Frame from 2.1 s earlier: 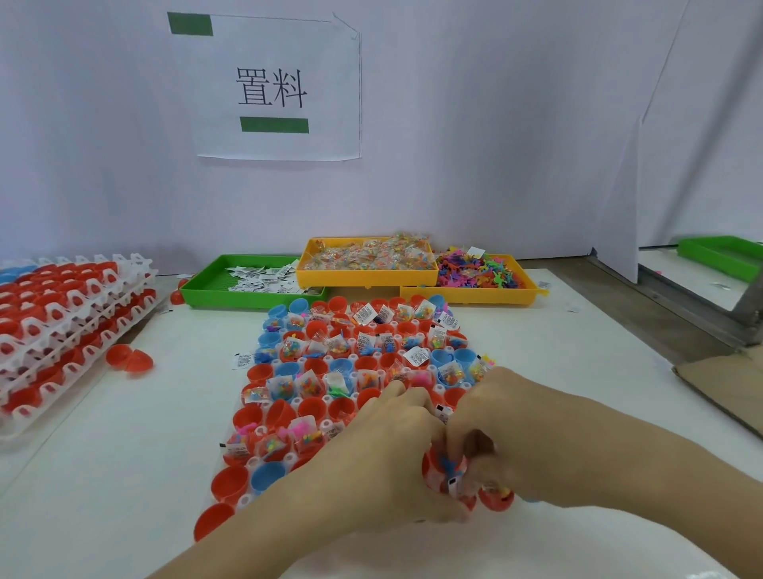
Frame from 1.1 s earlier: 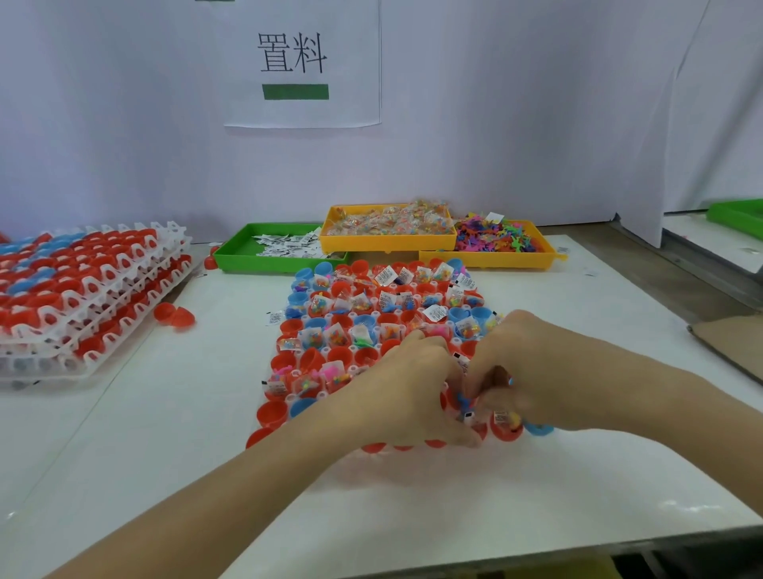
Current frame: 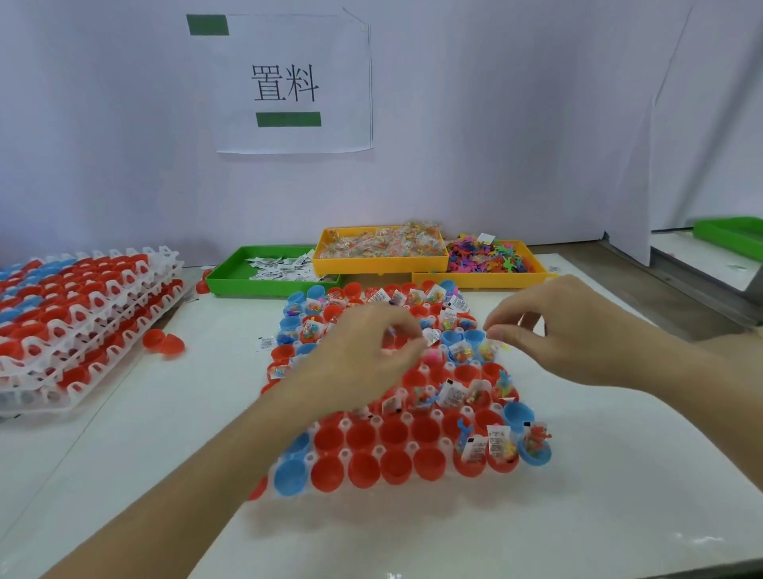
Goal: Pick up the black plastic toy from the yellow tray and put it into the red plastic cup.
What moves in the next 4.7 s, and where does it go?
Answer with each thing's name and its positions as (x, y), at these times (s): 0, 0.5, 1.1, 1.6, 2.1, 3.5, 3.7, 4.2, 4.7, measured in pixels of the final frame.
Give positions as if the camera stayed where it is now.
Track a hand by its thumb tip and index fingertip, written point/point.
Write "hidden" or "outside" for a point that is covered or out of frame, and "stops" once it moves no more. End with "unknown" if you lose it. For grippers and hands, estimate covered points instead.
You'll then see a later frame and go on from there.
clear packet of colorful candy: hidden hidden hidden (421, 226) (373, 229) (342, 242) (346, 243) (350, 246) (336, 242)
small yellow plastic toy: hidden hidden hidden hidden hidden (487, 223) (421, 215) (357, 238) (338, 241)
left hand: (427, 337)/(427, 344) (295, 247)/(307, 263) (305, 237)/(316, 248) (329, 239)/(336, 249) (352, 244)/(349, 230) (344, 242)/(348, 237) (349, 241)/(349, 237) (350, 244)/(357, 235) (333, 234)/(337, 238)
right hand: (485, 327)/(483, 337) (465, 253)/(458, 258) (431, 244)/(434, 243) (421, 219)/(421, 222) (382, 233)/(381, 226) (494, 220)/(489, 220) (429, 211)/(422, 211) (365, 234)/(359, 234) (372, 229)/(365, 228)

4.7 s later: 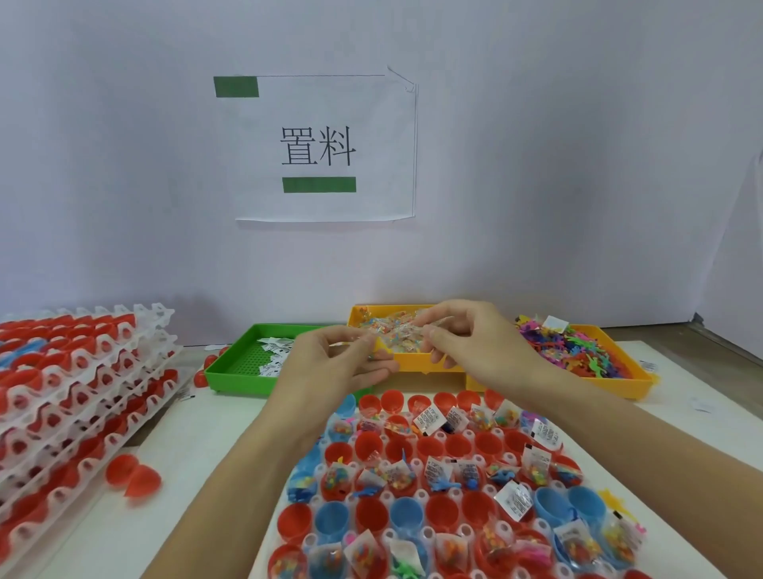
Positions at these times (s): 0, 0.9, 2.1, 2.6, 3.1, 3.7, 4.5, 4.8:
clear packet of colorful candy: (376, 346) (268, 312) (400, 351) (402, 407) (404, 414) (402, 423) (403, 429) (400, 417)
small yellow plastic toy: (379, 345) (273, 316) (402, 371) (391, 400) (402, 428) (390, 423) (393, 405) (394, 398)
white printed sachet: hidden hidden (413, 338) (411, 400) (411, 402) (411, 419) (411, 436) (407, 424)
left hand: (373, 336)/(378, 339) (259, 306)/(273, 308) (401, 350)/(410, 355) (389, 395)/(409, 395) (398, 394)/(423, 410) (419, 396)/(438, 405) (407, 414)/(397, 416) (407, 409)/(392, 408)
right hand: (424, 326)/(415, 325) (314, 366)/(305, 376) (422, 330)/(417, 331) (428, 392)/(415, 398) (425, 389)/(414, 396) (431, 403)/(419, 414) (400, 406)/(402, 417) (405, 396)/(399, 405)

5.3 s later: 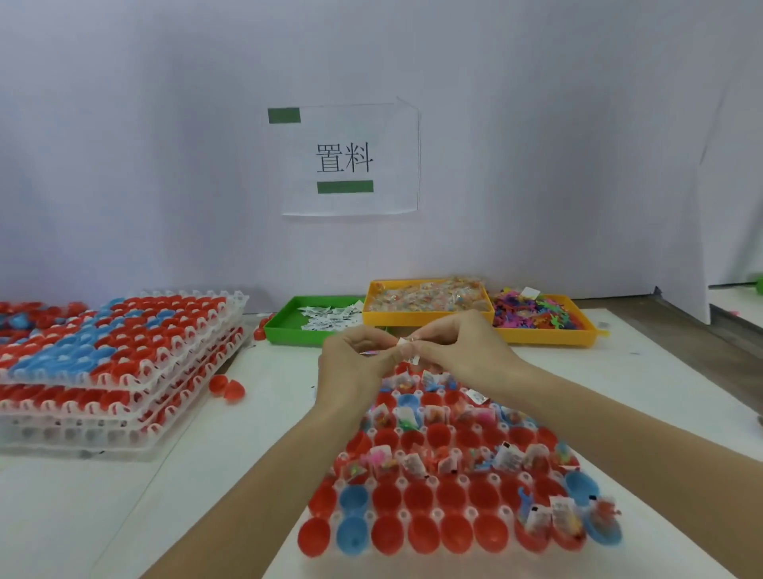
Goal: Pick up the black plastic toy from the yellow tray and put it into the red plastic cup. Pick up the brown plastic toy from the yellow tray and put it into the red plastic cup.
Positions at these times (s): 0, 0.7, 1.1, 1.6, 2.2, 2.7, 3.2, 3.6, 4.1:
clear packet of colorful candy: (407, 350) (440, 407) (459, 409) (460, 412) (477, 469) (491, 475) (505, 459) (504, 460) (481, 431)
small yellow plastic toy: (412, 344) (437, 391) (465, 396) (466, 402) (474, 456) (463, 491) (488, 527) (490, 519) (490, 519)
white printed sachet: (410, 352) (447, 411) (465, 419) (465, 422) (481, 475) (495, 478) (507, 460) (507, 462) (485, 432)
left hand: (416, 344)/(400, 345) (451, 394)/(431, 389) (459, 405)/(460, 405) (458, 400)/(458, 424) (478, 462)/(476, 457) (466, 471)/(460, 473) (504, 502)/(497, 496) (503, 476)/(485, 455) (478, 419)/(478, 420)
right hand: (404, 341)/(403, 347) (434, 390)/(434, 389) (455, 403)/(453, 404) (458, 404)/(454, 409) (474, 454)/(467, 454) (483, 459)/(472, 459) (492, 441)/(483, 445) (494, 446)/(482, 446) (488, 418)/(486, 417)

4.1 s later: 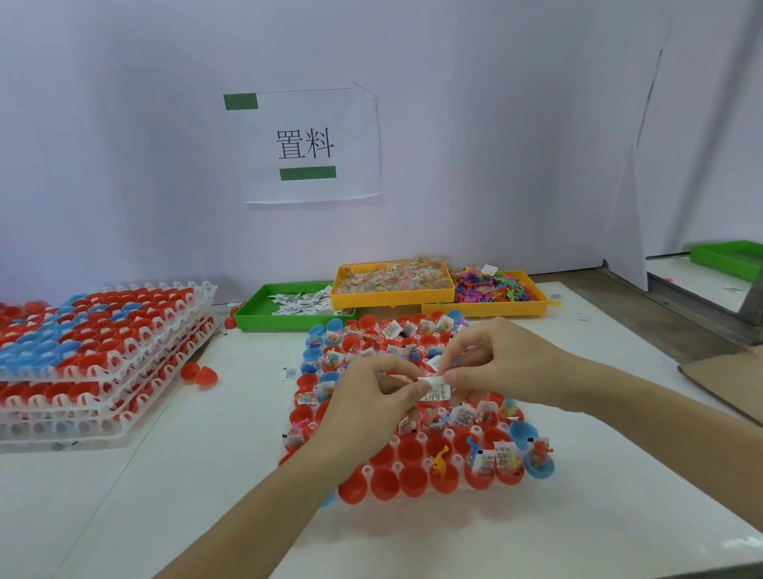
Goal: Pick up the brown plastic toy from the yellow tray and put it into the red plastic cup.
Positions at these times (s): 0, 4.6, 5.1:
clear packet of colorful candy: (432, 388) (450, 467) (446, 465)
white printed sachet: (435, 389) (451, 461) (445, 462)
right hand: (438, 377)/(436, 376) (459, 467)/(463, 448) outside

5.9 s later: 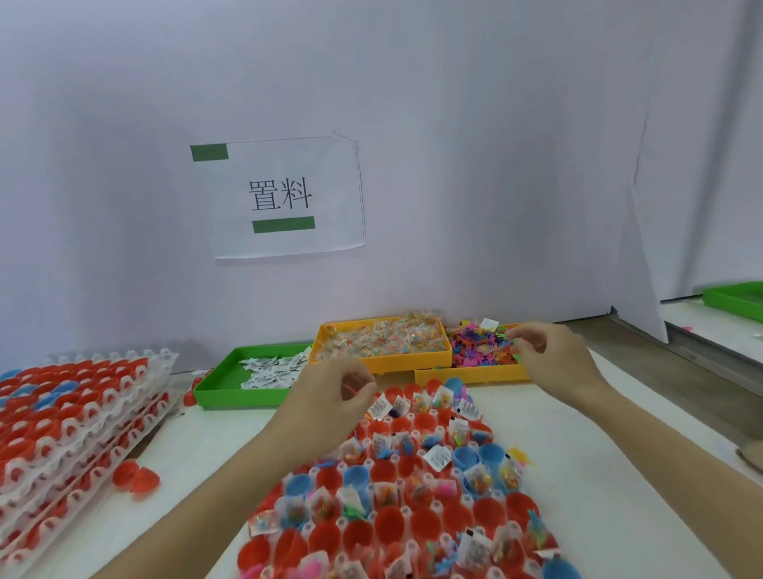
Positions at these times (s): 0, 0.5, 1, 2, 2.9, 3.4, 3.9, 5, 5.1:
white printed sachet: hidden hidden hidden hidden hidden hidden (280, 345) (337, 338) (331, 336)
small green plastic toy: hidden hidden hidden hidden hidden hidden (515, 340) (360, 325) (354, 325)
left hand: (375, 381)/(378, 394) (408, 322)/(415, 313) (409, 322)/(413, 317) (270, 355)/(271, 358) (285, 351)/(286, 353) (291, 378)/(284, 375) (285, 341)/(278, 352) (341, 328)/(339, 334) (337, 326)/(330, 332)
right hand: (519, 338)/(505, 336) (496, 356)/(504, 349) (504, 354)/(502, 343) (511, 340)/(498, 337) (521, 368)/(517, 355) (519, 363)/(508, 343) (533, 330)/(524, 326) (360, 313)/(354, 310) (352, 317)/(347, 314)

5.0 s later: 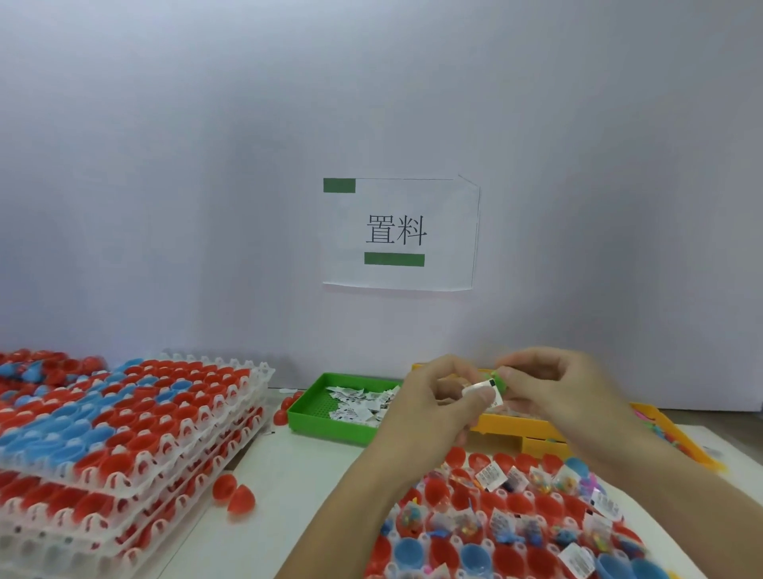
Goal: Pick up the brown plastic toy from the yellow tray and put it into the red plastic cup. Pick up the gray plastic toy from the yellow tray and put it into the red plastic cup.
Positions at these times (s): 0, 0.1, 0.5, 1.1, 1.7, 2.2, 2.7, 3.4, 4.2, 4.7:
clear packet of colorful candy: hidden hidden hidden (484, 397) (470, 394) (463, 379) (463, 379) (457, 381) (472, 423) outside
white printed sachet: (482, 394) (475, 391) (468, 385) (486, 386) (474, 380) (466, 372) (466, 371) (459, 377) (478, 419) outside
small green plastic toy: (498, 382) (492, 381) (487, 379) (498, 382) (486, 376) hidden hidden hidden (466, 415) outside
left hand: (489, 384)/(483, 389) (483, 381)/(473, 386) (482, 378)/(461, 379) (482, 385)/(482, 392) (471, 394)/(471, 374) (471, 380)/(465, 370) (467, 380)/(461, 370) (473, 386)/(461, 376) (473, 429)/(465, 421) outside
right hand: (498, 368)/(493, 364) (490, 371)/(485, 367) (475, 387)/(466, 370) (494, 395)/(486, 378) (473, 381)/(475, 372) (467, 379)/(469, 371) (465, 377)/(458, 368) (463, 382)/(463, 372) (472, 424)/(467, 414) outside

